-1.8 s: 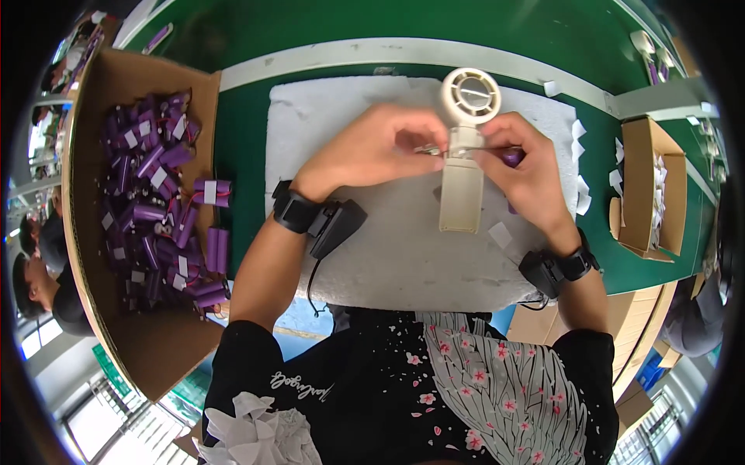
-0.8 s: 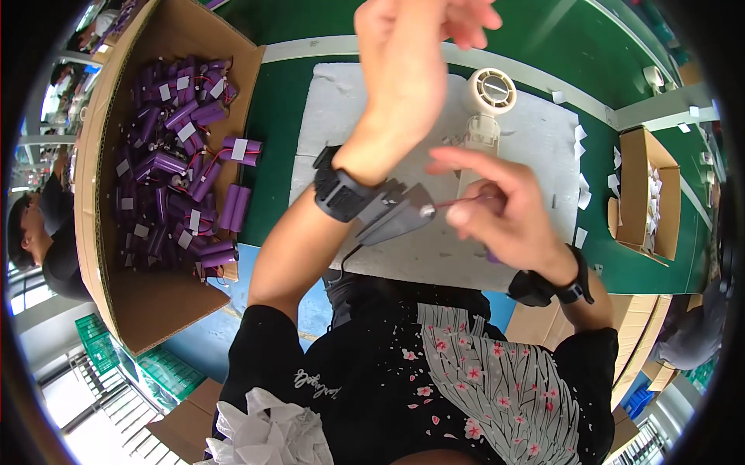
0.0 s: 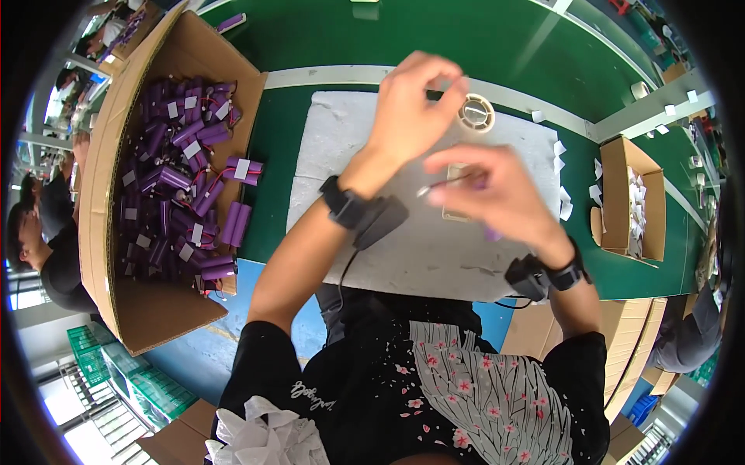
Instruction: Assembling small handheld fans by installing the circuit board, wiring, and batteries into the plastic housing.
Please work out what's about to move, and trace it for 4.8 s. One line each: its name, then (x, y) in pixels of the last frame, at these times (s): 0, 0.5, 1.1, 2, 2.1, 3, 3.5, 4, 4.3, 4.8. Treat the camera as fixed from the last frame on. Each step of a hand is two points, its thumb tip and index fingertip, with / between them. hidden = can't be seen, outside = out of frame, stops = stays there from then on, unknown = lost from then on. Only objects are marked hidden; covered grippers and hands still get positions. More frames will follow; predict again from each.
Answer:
purple battery pack: (484, 198) (509, 154) (492, 177) (482, 173) (482, 176) (489, 181) (494, 177) stops
left hand: (468, 87)/(454, 80) (450, 173)/(445, 154) (448, 170)/(453, 157) (436, 163)/(452, 156) (434, 162)/(450, 154) (442, 175)/(449, 164) (445, 171)/(453, 154) (444, 166)/(457, 137) (442, 171)/(446, 142) (441, 168)/(443, 144)
right hand: (435, 198)/(427, 176) (492, 127)/(492, 114) (467, 160)/(465, 153) (466, 172)/(458, 143) (465, 172)/(457, 143) (464, 170)/(465, 163) stops

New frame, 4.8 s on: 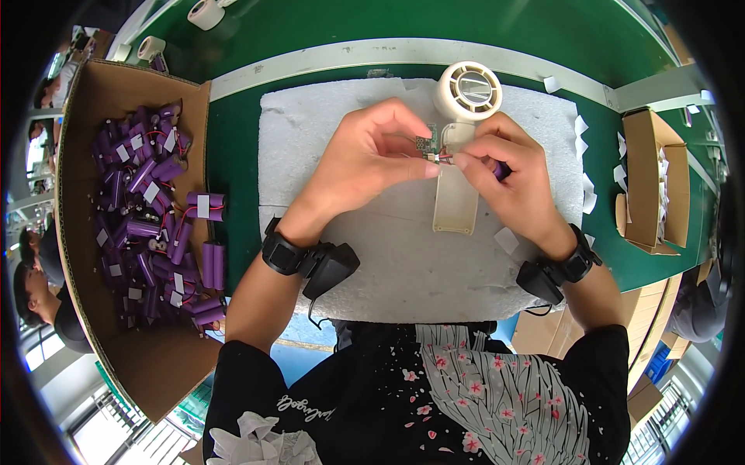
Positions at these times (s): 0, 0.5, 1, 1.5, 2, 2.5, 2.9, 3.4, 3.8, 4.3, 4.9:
purple battery pack: (501, 170) (500, 170) (497, 167) (499, 168) (499, 171) (498, 166) (498, 167) (498, 180) (502, 187) (510, 186) (510, 181)
small green circuit board: (428, 146) (445, 143) (456, 146) (460, 144) (467, 155) (457, 145) (457, 146) (455, 165) (457, 171) (462, 169) (461, 158)
left hand: (430, 170)/(430, 138) (428, 166)/(453, 125) (430, 162)/(448, 132) (435, 164)/(447, 141) (437, 165)/(453, 146) (437, 166)/(449, 137) (431, 168)/(446, 134) (438, 179)/(454, 140) (439, 186)/(449, 147) (441, 191)/(452, 154) (450, 183)/(462, 145)
right hand: (462, 161)/(465, 159) (460, 166)/(463, 139) (459, 159)/(467, 130) (456, 161)/(460, 126) (464, 167)/(461, 134) (457, 159)/(458, 130) (466, 156)/(468, 134) (466, 173)/(461, 153) (471, 174)/(468, 154) (475, 179)/(476, 158) (479, 172)/(477, 151)

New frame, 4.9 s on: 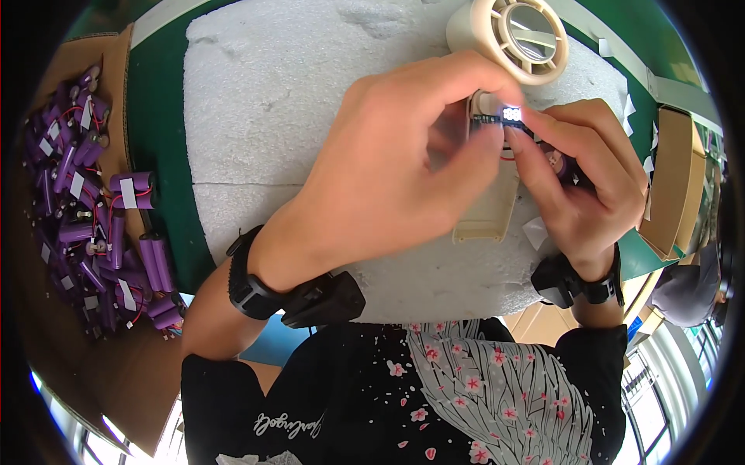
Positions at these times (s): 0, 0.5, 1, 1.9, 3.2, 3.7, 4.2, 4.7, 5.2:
cream handheld fan housing: (498, 110) (496, 108) (488, 97) (483, 95) (484, 88) (487, 93) (481, 94) (458, 86) (463, 85)
purple battery pack: (565, 166) (559, 152) (563, 187) (542, 135) (543, 130) (541, 134) (536, 132) (529, 125) (526, 149)
small green circuit board: (498, 116) (499, 137) (488, 115) (481, 110) (482, 106) (484, 114) (479, 112) (458, 97) (467, 100)
left hand: (478, 149)/(505, 99) (463, 131)/(518, 115) (446, 127)/(509, 107) (445, 130)/(501, 98) (447, 122)/(496, 93) (459, 129)/(500, 104) (448, 124)/(488, 96) (433, 114)/(470, 86) (433, 111)/(473, 79)
right hand: (518, 139)/(526, 114) (507, 139)/(518, 120) (548, 238)/(520, 108) (553, 144)/(561, 122) (565, 152)/(571, 140) (560, 156)/(566, 153) (567, 143)/(574, 141) (614, 99)/(615, 53) (514, 170)/(505, 109)

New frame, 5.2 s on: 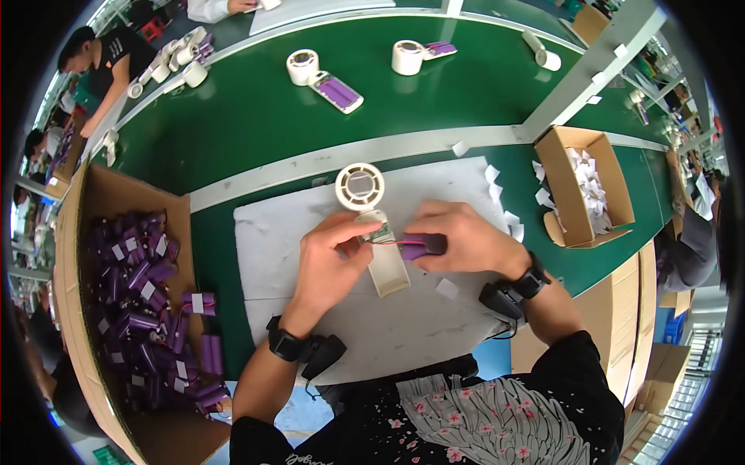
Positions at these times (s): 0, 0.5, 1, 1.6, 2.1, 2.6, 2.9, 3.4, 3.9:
purple battery pack: (423, 245) (414, 277) (415, 276) (390, 273) (389, 268) (390, 265) stops
left hand: (364, 246)/(376, 221) (368, 248)/(376, 222) (372, 245)/(376, 223) (366, 245)/(378, 223) (356, 246)/(380, 221) (365, 241)/(382, 220) (369, 240)/(381, 220) (380, 261)/(385, 224) (382, 261)/(386, 221)
right hand: (424, 261)/(400, 229) (434, 299)/(381, 238) (437, 312)/(390, 245) (412, 297)/(383, 254) (413, 295)/(389, 260) (408, 292)/(389, 259) (406, 290)/(392, 261) (400, 286)/(379, 235) (403, 288)/(381, 237)

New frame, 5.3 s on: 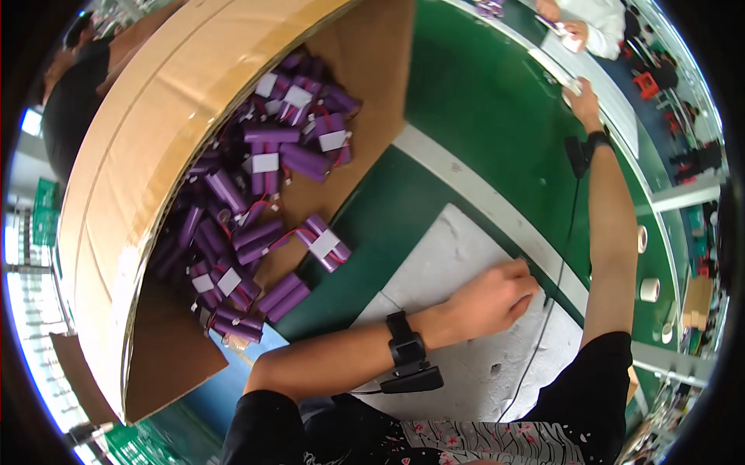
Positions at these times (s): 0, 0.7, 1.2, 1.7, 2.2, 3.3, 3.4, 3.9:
cream handheld fan housing: (572, 93) (549, 329) (510, 351) (511, 348) (518, 346) (514, 331) stops
purple battery pack: (324, 243) (324, 243) (324, 243) (363, 240) (448, 286) (522, 372) stops
small green circuit board: hidden (539, 325) hidden hidden hidden (501, 342) (502, 342) (502, 336)
left hand: (526, 299)/(535, 291) (542, 333)/(534, 315) (529, 341)/(534, 321) (536, 344)/(540, 324) (526, 346)/(533, 326) (493, 350)/(509, 347) (494, 350)/(511, 345) (484, 328)/(499, 343)
right hand: (562, 88)/(580, 77) (560, 290)/(568, 283) (341, 290)/(336, 247) (346, 221)/(353, 217) (457, 224)/(421, 224) (507, 357)/(517, 349) (504, 356)/(513, 349) (502, 355)/(509, 349)

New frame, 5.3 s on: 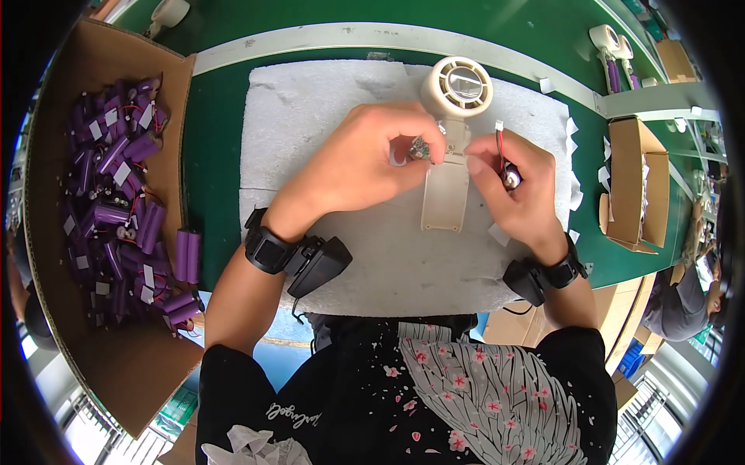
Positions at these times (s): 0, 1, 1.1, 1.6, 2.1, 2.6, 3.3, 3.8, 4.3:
purple battery pack: (510, 177) (510, 184) (511, 182) (507, 180) (491, 185) (502, 181) (499, 180) (502, 177) (504, 176)
left hand: (418, 165)/(432, 160) (449, 165)/(442, 159) (450, 160)/(440, 155) (433, 165)/(444, 146) (427, 171)/(448, 142) (426, 172)/(444, 141) (426, 170)/(438, 138) (428, 174)/(434, 140) (431, 177)/(430, 143)
right hand: (478, 156)/(477, 156) (468, 167)/(461, 159) (470, 163)/(461, 151) (462, 165)/(456, 150) (449, 174)/(443, 162) (458, 171)/(453, 161) (461, 171)/(458, 165) (465, 166)/(462, 161) (465, 165)/(462, 158)

